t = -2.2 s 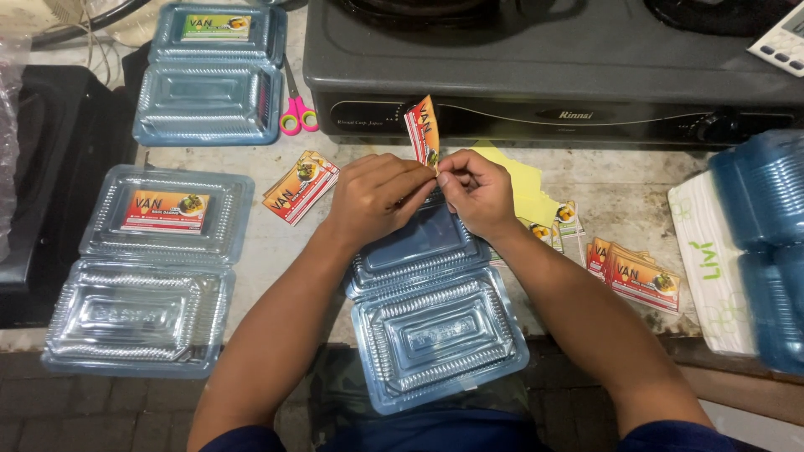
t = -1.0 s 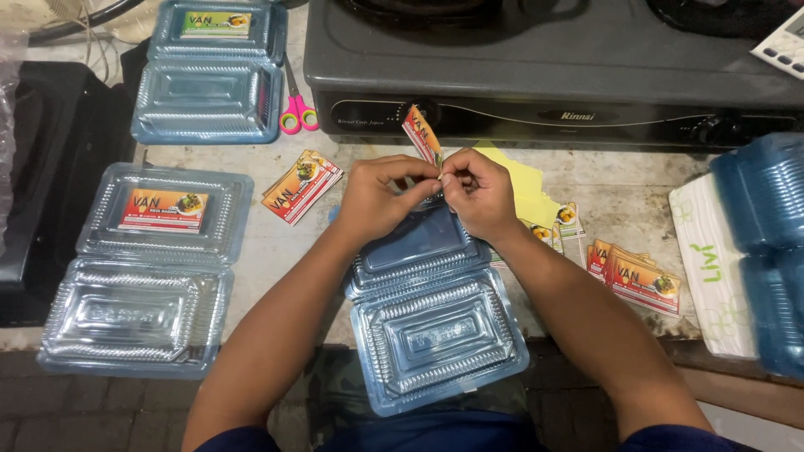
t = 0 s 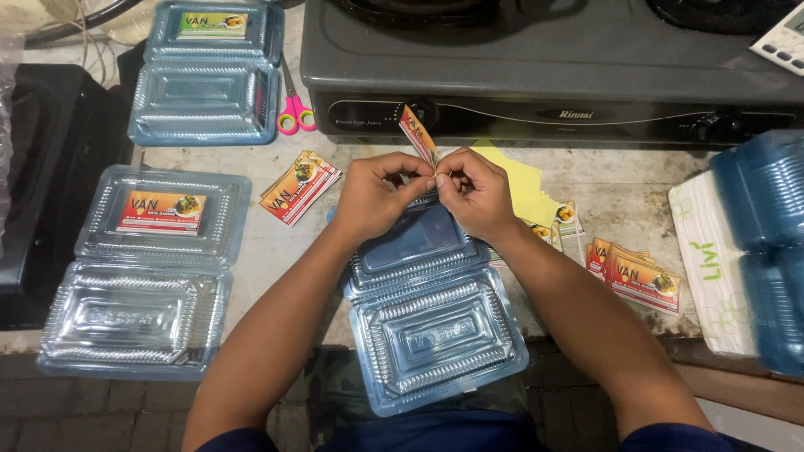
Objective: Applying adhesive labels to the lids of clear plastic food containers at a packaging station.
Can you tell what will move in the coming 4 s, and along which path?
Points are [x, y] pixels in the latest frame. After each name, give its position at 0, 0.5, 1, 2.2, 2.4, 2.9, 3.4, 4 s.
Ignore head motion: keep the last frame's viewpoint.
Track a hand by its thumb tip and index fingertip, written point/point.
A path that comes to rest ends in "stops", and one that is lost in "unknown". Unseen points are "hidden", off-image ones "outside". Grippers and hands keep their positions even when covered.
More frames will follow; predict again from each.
orange and red VAN sticker label: [417, 134] [420, 144] [394, 182] [417, 195] [413, 204] [416, 224] [411, 232] [411, 235]
yellow sticker backing paper: hidden [435, 180] [525, 171] [555, 221] stops
left hand: [433, 182]/[433, 172] [429, 188]/[427, 185] [367, 183]/[370, 179] [383, 230]/[362, 220] [389, 228]/[369, 216] [386, 240]/[377, 230] [387, 251]/[374, 233] [388, 252]/[372, 238]
right hand: [438, 172]/[438, 176] [442, 176]/[446, 180] [557, 160]/[562, 171] [443, 200]/[440, 186] [444, 206]/[438, 197] [445, 237]/[436, 213] [446, 252]/[440, 210] [447, 253]/[440, 212]

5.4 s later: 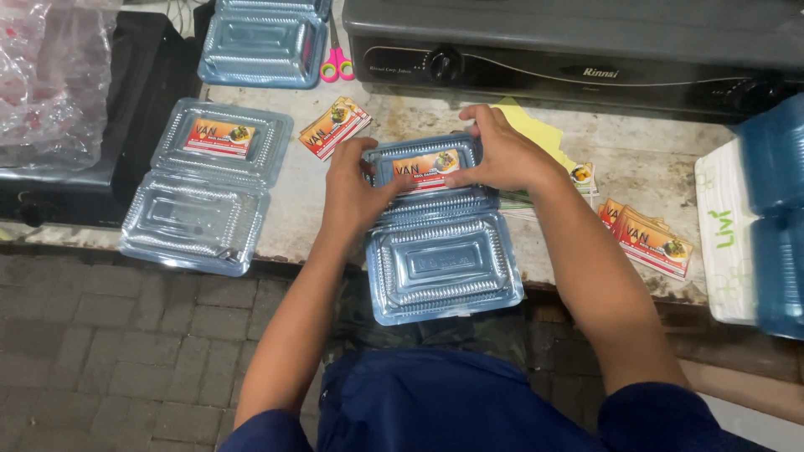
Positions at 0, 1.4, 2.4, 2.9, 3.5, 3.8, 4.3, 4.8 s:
left hand: [410, 186]/[374, 145] [401, 158]/[392, 141] [369, 149]/[368, 141] [370, 153]/[368, 142] [361, 148]/[365, 146] [355, 139]/[358, 142] [349, 136]/[346, 149] [366, 200]/[365, 193]
right hand: [453, 192]/[465, 125] [438, 147]/[451, 134] [465, 144]/[471, 132] [462, 145]/[470, 131] [464, 147]/[471, 131] [463, 146]/[469, 129] [478, 131]/[478, 114] [500, 198]/[487, 193]

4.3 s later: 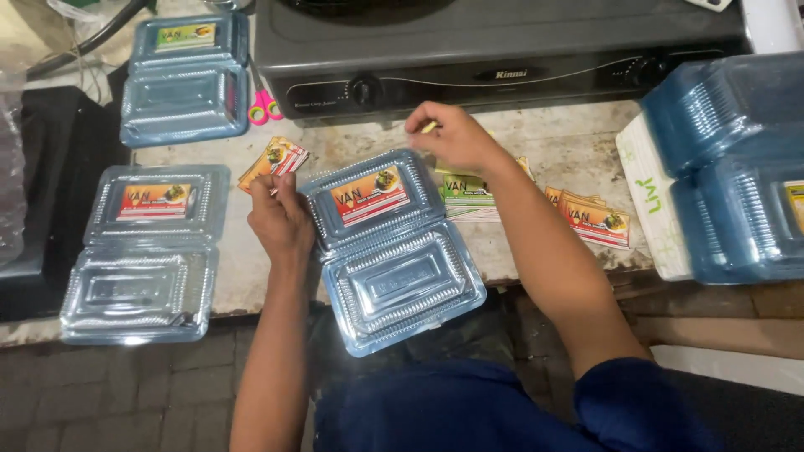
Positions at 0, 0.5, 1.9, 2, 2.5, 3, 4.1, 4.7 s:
orange and red VAN sticker label: [369, 196] [375, 201] [330, 186] [272, 180] [156, 197] stops
clear plastic clamshell container: [386, 240] [389, 243] [350, 247] [292, 252] [157, 243] [145, 245] stops
orange and red VAN sticker label: hidden hidden hidden hidden hidden [274, 172] [274, 164] [285, 156]
left hand: [286, 175]/[287, 188] [313, 236]/[312, 228] [257, 252]/[270, 255] [194, 250]/[210, 250] [54, 223]/[50, 220] [210, 251]/[165, 229] [273, 194]/[248, 171] [284, 170]/[264, 146]
right hand: [411, 147]/[407, 131] [446, 207]/[433, 204] [422, 199]/[420, 201] [416, 200]/[409, 201] [404, 202]/[403, 198] [407, 189]/[406, 183] [401, 181]/[405, 177] [393, 183]/[390, 176]

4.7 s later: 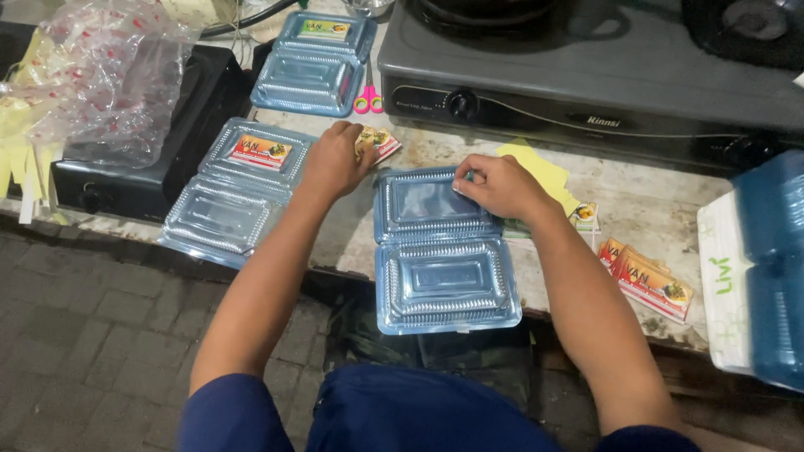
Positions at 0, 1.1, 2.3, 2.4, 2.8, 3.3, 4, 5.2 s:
orange and red VAN sticker label: [374, 144] [463, 110] [461, 113] [461, 112] [459, 115] [457, 118] [461, 121] [460, 108]
left hand: [369, 157]/[360, 132] [490, 159]/[490, 136] [466, 148]/[470, 144] [466, 148]/[469, 144] [465, 150]/[467, 148] [465, 154]/[466, 152] [466, 154]/[467, 151] [463, 146]/[463, 142]
right hand: [462, 190]/[461, 184] [489, 141]/[496, 133] [478, 154]/[479, 151] [477, 154]/[479, 152] [476, 158]/[477, 156] [476, 162]/[477, 160] [481, 165]/[479, 162] [474, 150]/[472, 150]

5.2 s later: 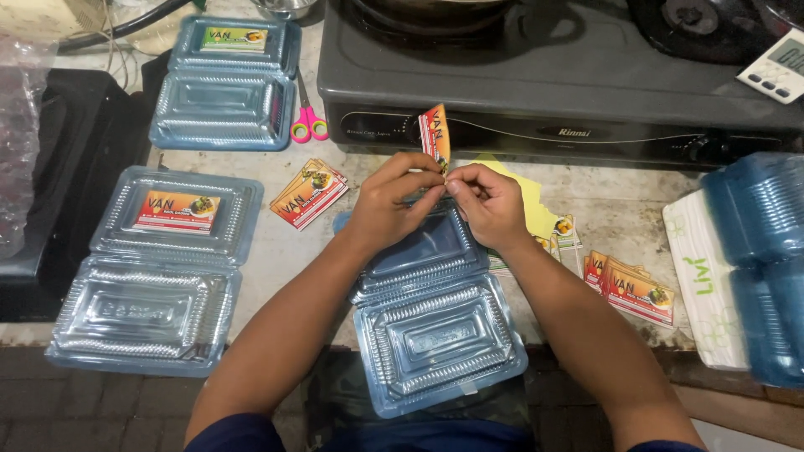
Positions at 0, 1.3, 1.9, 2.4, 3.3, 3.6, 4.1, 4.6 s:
orange and red VAN sticker label: [435, 138] [438, 180] [432, 177] [438, 166] [415, 239] stops
yellow sticker backing paper: hidden [491, 172] [493, 190] [502, 191] [515, 192] stops
left hand: [445, 184]/[446, 181] [408, 177]/[403, 179] [412, 186]/[408, 187] [427, 172]/[414, 163] [388, 255]/[373, 241] stops
right hand: [452, 181]/[448, 180] [528, 161]/[529, 168] [464, 213]/[483, 177] [457, 186]/[465, 170] [443, 249]/[439, 209] stops

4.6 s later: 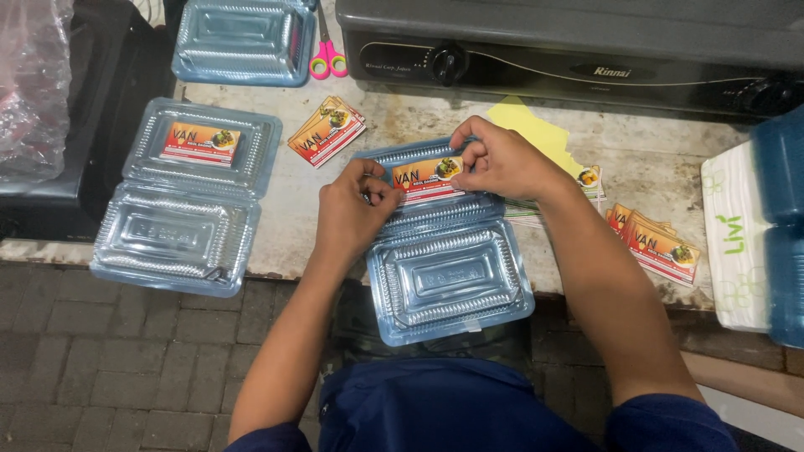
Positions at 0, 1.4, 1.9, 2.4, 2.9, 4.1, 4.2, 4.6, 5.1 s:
left hand: [400, 197]/[383, 179] [398, 170]/[387, 147] [382, 163]/[388, 148] [384, 162]/[385, 148] [389, 174]/[373, 147] [388, 178]/[353, 150] [387, 177]/[354, 150] [353, 164]/[356, 156] [348, 152]/[347, 154]
right hand: [460, 187]/[455, 148] [445, 156]/[447, 137] [442, 152]/[448, 137] [450, 150]/[449, 137] [462, 144]/[465, 128] [468, 145]/[471, 133] [468, 144]/[471, 133] [469, 145]/[471, 132] [488, 134]/[482, 126]

